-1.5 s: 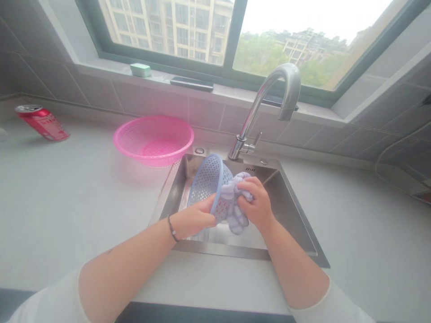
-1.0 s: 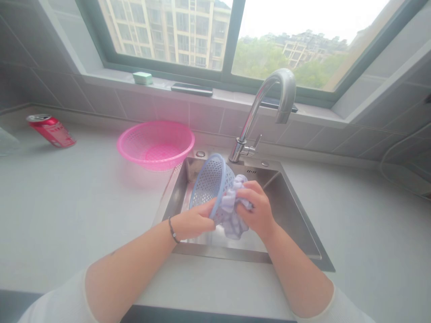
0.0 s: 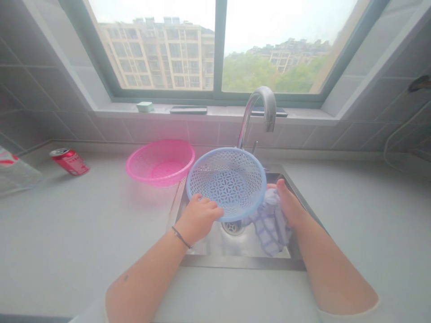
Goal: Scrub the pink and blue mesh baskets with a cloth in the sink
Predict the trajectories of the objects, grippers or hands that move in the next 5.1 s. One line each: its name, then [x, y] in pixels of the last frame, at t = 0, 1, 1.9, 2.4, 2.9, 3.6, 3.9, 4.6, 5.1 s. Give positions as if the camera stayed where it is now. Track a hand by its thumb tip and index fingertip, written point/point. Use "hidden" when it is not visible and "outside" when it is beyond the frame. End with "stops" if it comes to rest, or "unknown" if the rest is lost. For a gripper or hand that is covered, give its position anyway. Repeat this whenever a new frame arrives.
blue mesh basket: [226, 184] [225, 189] hidden hidden [168, 165] stops
pink mesh basket: [162, 162] [160, 161] [204, 143] [211, 153] [233, 188] [233, 209] [237, 203] [228, 201] [229, 203]
lavender checked cloth: [271, 223] [266, 227] hidden hidden hidden [246, 192] [231, 202] [248, 195] [250, 197]
left hand: [206, 214]/[217, 217] [174, 182]/[171, 166] [190, 198]/[204, 199] [199, 202]/[211, 204] [227, 229]/[231, 230] [229, 223]/[233, 211] [229, 216]/[231, 199] [223, 216]/[226, 211] [222, 217]/[225, 213]
right hand: [275, 179]/[258, 193] [253, 194]/[250, 198] unknown

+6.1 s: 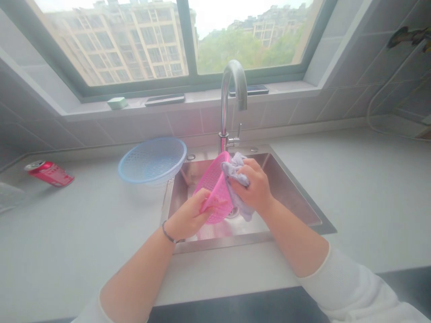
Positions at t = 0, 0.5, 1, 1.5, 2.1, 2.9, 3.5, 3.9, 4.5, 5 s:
pink mesh basket: [215, 188] [219, 183] [215, 179] [211, 187] [206, 188] [215, 194] [213, 196] [213, 180] [213, 211] [213, 200]
lavender checked cloth: [238, 179] [245, 181] [241, 186] [228, 189] [221, 182] [236, 181] [248, 175] [247, 176] [227, 190] [227, 187]
left hand: [212, 207]/[215, 202] [212, 205]/[215, 200] [219, 215]/[220, 180] [219, 204]/[215, 176] [211, 225]/[228, 200] [211, 229]/[231, 210] [206, 199]/[213, 182] [211, 207]/[214, 176] [221, 210]/[224, 190] [214, 220]/[231, 194]
right hand: [228, 179]/[233, 181] [240, 162]/[244, 167] [235, 169]/[237, 172] [224, 188]/[226, 188] [217, 192]/[220, 188] [229, 181]/[228, 179] [244, 164]/[244, 164] [246, 162]/[247, 164] [225, 193]/[225, 190] [223, 192]/[223, 189]

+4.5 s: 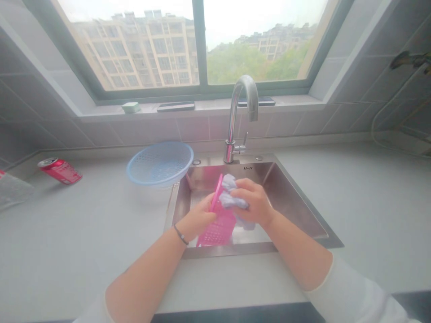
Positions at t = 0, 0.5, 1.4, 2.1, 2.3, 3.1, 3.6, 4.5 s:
pink mesh basket: [218, 217] [219, 206] [223, 201] [228, 201] [222, 202] [223, 201] [223, 185] [212, 195]
lavender checked cloth: [232, 197] [233, 194] [245, 190] [258, 188] [246, 190] [247, 190] [258, 186] [230, 202]
left hand: [226, 217]/[229, 197] [219, 227]/[237, 202] [221, 228]/[237, 207] [225, 216]/[229, 192] [225, 218]/[229, 192] [218, 235]/[237, 207] [224, 236]/[233, 195] [224, 221]/[229, 196]
right hand: [231, 200]/[230, 197] [229, 199]/[228, 196] [237, 180]/[237, 181] [258, 165]/[260, 175] [242, 182]/[242, 184] [238, 187]/[238, 186] [259, 165]/[261, 170] [230, 204]/[230, 201]

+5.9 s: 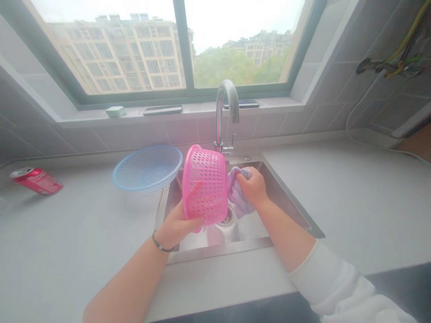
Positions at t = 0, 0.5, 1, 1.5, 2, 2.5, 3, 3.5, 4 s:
pink mesh basket: [205, 186] [203, 181] [203, 192] [205, 199] [192, 203] [198, 202] [205, 206] [209, 197] [216, 176]
lavender checked cloth: [238, 189] [238, 190] [237, 190] [237, 191] [209, 198] [219, 200] [234, 196] [237, 194] [236, 274]
left hand: [208, 217]/[206, 183] [211, 223]/[214, 193] [208, 211]/[211, 188] [208, 208]/[211, 189] [215, 216]/[219, 194] [208, 229]/[224, 203] [204, 239]/[226, 221] [206, 232]/[225, 210] [219, 187]/[227, 171]
right hand: [236, 170]/[239, 175] [237, 171]/[240, 176] [237, 172]/[239, 177] [237, 172]/[239, 177] [207, 207]/[206, 200] [215, 204]/[213, 198] [227, 181]/[228, 181] [233, 176]/[232, 174] [203, 252]/[195, 253]

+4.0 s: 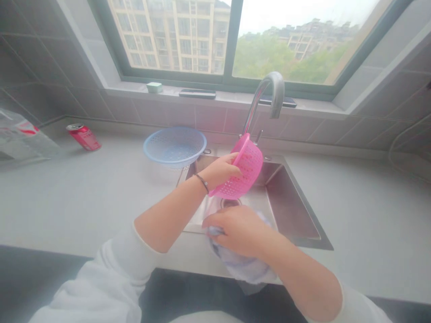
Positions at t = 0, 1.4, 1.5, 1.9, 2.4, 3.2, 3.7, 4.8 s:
pink mesh basket: [240, 168] [224, 184] [222, 184] [215, 193] [212, 185] [224, 191] [222, 190] [233, 177]
lavender checked cloth: [242, 256] [259, 219] [254, 211] [238, 199] [243, 220] [248, 173] [234, 178] [257, 185]
left hand: [241, 178]/[251, 165] [219, 209]/[231, 205] [219, 207]/[230, 198] [290, 263]/[282, 260] [248, 201]/[246, 207] [223, 197]/[225, 184] [227, 202]/[236, 181] [229, 204]/[233, 171]
right hand: [215, 230]/[207, 229] [243, 192]/[231, 182] [241, 190]/[234, 191] [228, 184]/[225, 185] [229, 189]/[225, 189] [252, 164]/[251, 161] [228, 189]/[228, 180] [261, 168]/[260, 168]

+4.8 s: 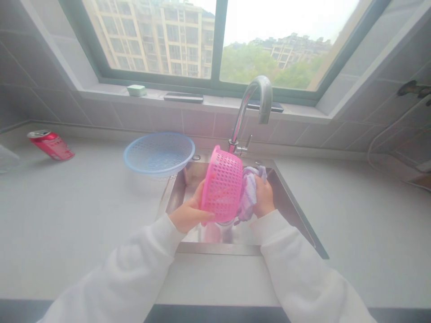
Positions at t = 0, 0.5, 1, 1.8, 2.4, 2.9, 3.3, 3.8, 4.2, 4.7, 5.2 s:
pink mesh basket: [222, 186] [218, 197] [215, 215] [212, 198] [216, 204] [210, 186] [215, 187] [216, 186] [219, 201] [217, 198] [224, 205]
lavender checked cloth: [249, 191] [246, 189] [233, 195] [228, 195] [245, 191] [225, 196] [223, 200] [225, 201] [243, 193] [238, 196] [249, 192]
left hand: [219, 218]/[223, 179] [220, 199]/[222, 185] [217, 222]/[230, 191] [216, 220]/[229, 190] [215, 207]/[218, 185] [218, 217]/[226, 196] [222, 218]/[229, 197] [222, 218]/[229, 199] [215, 230]/[234, 212] [214, 227]/[230, 210] [223, 216]/[232, 194]
right hand: [252, 174]/[251, 173] [248, 178]/[247, 175] [231, 191]/[230, 184] [226, 195]/[226, 191] [247, 176]/[248, 178] [221, 201]/[220, 198] [216, 208]/[216, 208] [216, 208]/[216, 207] [242, 182]/[239, 179] [239, 181]/[237, 179] [255, 173]/[252, 174]

